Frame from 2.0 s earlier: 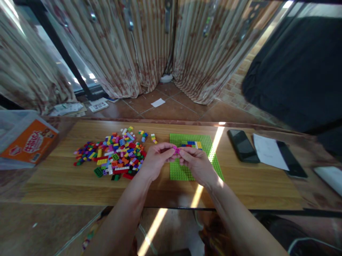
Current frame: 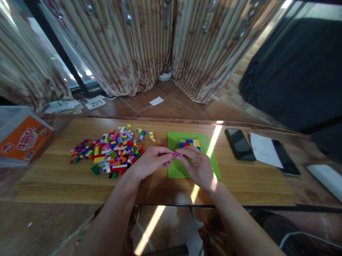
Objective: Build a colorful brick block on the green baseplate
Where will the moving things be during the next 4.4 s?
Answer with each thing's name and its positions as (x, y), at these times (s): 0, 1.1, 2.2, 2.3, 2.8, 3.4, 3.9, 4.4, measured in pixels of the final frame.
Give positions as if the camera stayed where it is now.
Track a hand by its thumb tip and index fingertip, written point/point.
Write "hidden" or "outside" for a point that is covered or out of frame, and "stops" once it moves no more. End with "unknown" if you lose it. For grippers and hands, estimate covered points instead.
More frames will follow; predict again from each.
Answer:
long magenta brick: (175, 154) (195, 155) (192, 155) (192, 155) hidden hidden hidden (190, 160)
left hand: (176, 156)/(177, 159) (177, 154)/(179, 155) (184, 164)/(192, 160) (185, 164)/(193, 160) (185, 163)/(193, 160) (185, 162)/(193, 158) (185, 164)/(192, 160) (184, 157)/(189, 153)
right hand: (178, 156)/(174, 153) (197, 156)/(197, 156) (192, 156)/(192, 158) (191, 156)/(192, 158) (191, 156)/(192, 159) (192, 154)/(194, 154) stops

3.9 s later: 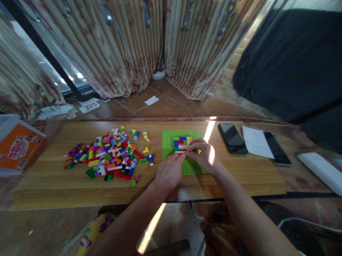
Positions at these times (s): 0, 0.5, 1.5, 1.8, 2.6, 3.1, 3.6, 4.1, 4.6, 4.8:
long magenta brick: hidden (184, 157) (174, 161) (155, 162) stops
light blue brick: (135, 138) (135, 138) (135, 138) (135, 138) (135, 138) (135, 138) (135, 138) (135, 138) (136, 139) (145, 164)
left hand: (180, 162)/(187, 157) (178, 155)/(182, 151) (144, 153)/(149, 149) (146, 151)/(151, 148) (144, 148)/(151, 148) (151, 150)/(157, 152) (155, 154)/(158, 146) (144, 154)/(146, 155) (136, 152)/(139, 152) (139, 151)/(142, 153)
right hand: (185, 152)/(187, 152) (187, 151)/(188, 152) (173, 161)/(175, 163) (154, 164)/(156, 164) (159, 157)/(158, 160) (161, 157)/(159, 158) (157, 152)/(155, 153) (145, 147)/(141, 148) (134, 141)/(133, 142) (144, 165)/(143, 166)

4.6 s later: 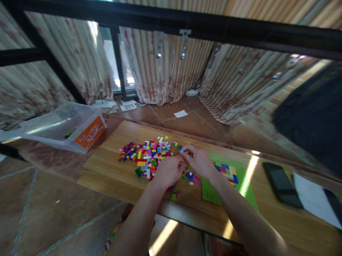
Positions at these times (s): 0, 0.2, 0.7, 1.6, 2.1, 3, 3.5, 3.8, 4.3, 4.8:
light blue brick: (182, 151) (193, 181) (242, 198) (220, 189) (209, 185) (192, 184) stops
left hand: (182, 165)/(183, 166) (186, 166)/(186, 167) (204, 175)/(205, 177) (224, 179)/(227, 177) (189, 158)/(193, 155) (144, 135)/(147, 135) (126, 133)/(133, 139) (120, 134)/(127, 138) stops
right hand: (182, 154)/(180, 155) (196, 183)/(192, 183) (244, 199)/(240, 195) (245, 183)/(238, 182) (213, 186)/(208, 183) (202, 184)/(197, 181) (173, 152)/(170, 149) (161, 152)/(158, 149) (170, 157)/(167, 157) (164, 167)/(161, 166)

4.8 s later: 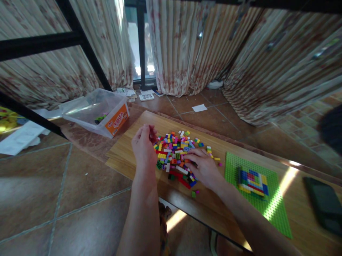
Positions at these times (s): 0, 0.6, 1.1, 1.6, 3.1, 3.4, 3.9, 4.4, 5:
lavender brick: hidden hidden hidden (203, 170) (218, 182) (211, 172) hidden hidden hidden
long white brick: (182, 170) (182, 170) (182, 170) (182, 170) (182, 170) (182, 170) (205, 169) (242, 168) (269, 190)
left hand: (150, 124)/(153, 128) (151, 124)/(155, 128) (152, 124)/(156, 128) (169, 125)/(169, 130) (190, 139)/(190, 138) (181, 137)/(181, 137) (179, 136)/(178, 135) (227, 164)/(224, 160) (261, 188)/(259, 189)
right hand: (186, 162)/(182, 160) (178, 165)/(178, 162) (183, 164)/(180, 161) (203, 174)/(201, 171) (220, 184)/(216, 183) (215, 175)/(209, 171) (186, 164)/(184, 166) (247, 168)/(241, 161) (273, 195)/(268, 186)

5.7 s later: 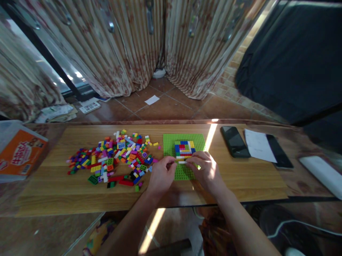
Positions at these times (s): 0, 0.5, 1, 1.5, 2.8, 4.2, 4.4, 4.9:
small lime green brick: (137, 188) (137, 188) (137, 188) (137, 188) (137, 188) (142, 178) (143, 178) (144, 175)
left hand: (175, 165)/(178, 163) (176, 158)/(178, 161) (177, 158)/(177, 161) (177, 158)/(177, 162) (98, 139)/(108, 142) (61, 146)/(73, 149) (63, 147)/(73, 149) (78, 145)/(84, 146)
right hand: (187, 163)/(185, 164) (186, 159)/(184, 160) (189, 155)/(193, 150) (186, 155)/(192, 150) (147, 178)/(142, 173) (142, 180)/(142, 168) (142, 183)/(142, 176) (144, 177)/(141, 176)

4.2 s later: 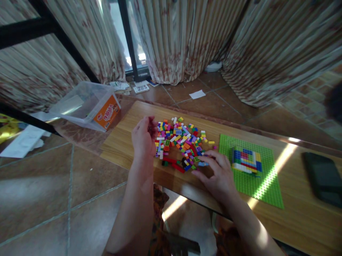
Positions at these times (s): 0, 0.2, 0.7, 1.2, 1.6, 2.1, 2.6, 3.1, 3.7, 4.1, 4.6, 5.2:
small lime green brick: (193, 168) (194, 168) (202, 166) (235, 171) hidden hidden hidden hidden hidden hidden hidden (258, 170)
left hand: (149, 114)/(154, 119) (150, 115)/(154, 120) (161, 117)/(162, 120) (225, 145)/(223, 144) (249, 168)/(255, 169) (249, 169)/(253, 169) (249, 171)/(255, 168) (254, 170)/(254, 171) (255, 170)/(256, 172) (263, 173)/(263, 174) (262, 169)/(264, 168) (246, 170)/(255, 160)
right hand: (195, 170)/(198, 159) (194, 172)/(195, 166) (205, 169)/(203, 167) (243, 175)/(236, 172) (271, 174)/(267, 173) (265, 173)/(258, 170) (267, 174)/(259, 170) (267, 174)/(260, 170) (278, 171)/(269, 168) (271, 176)/(264, 171) (276, 175)/(268, 173) (270, 174)/(262, 173)

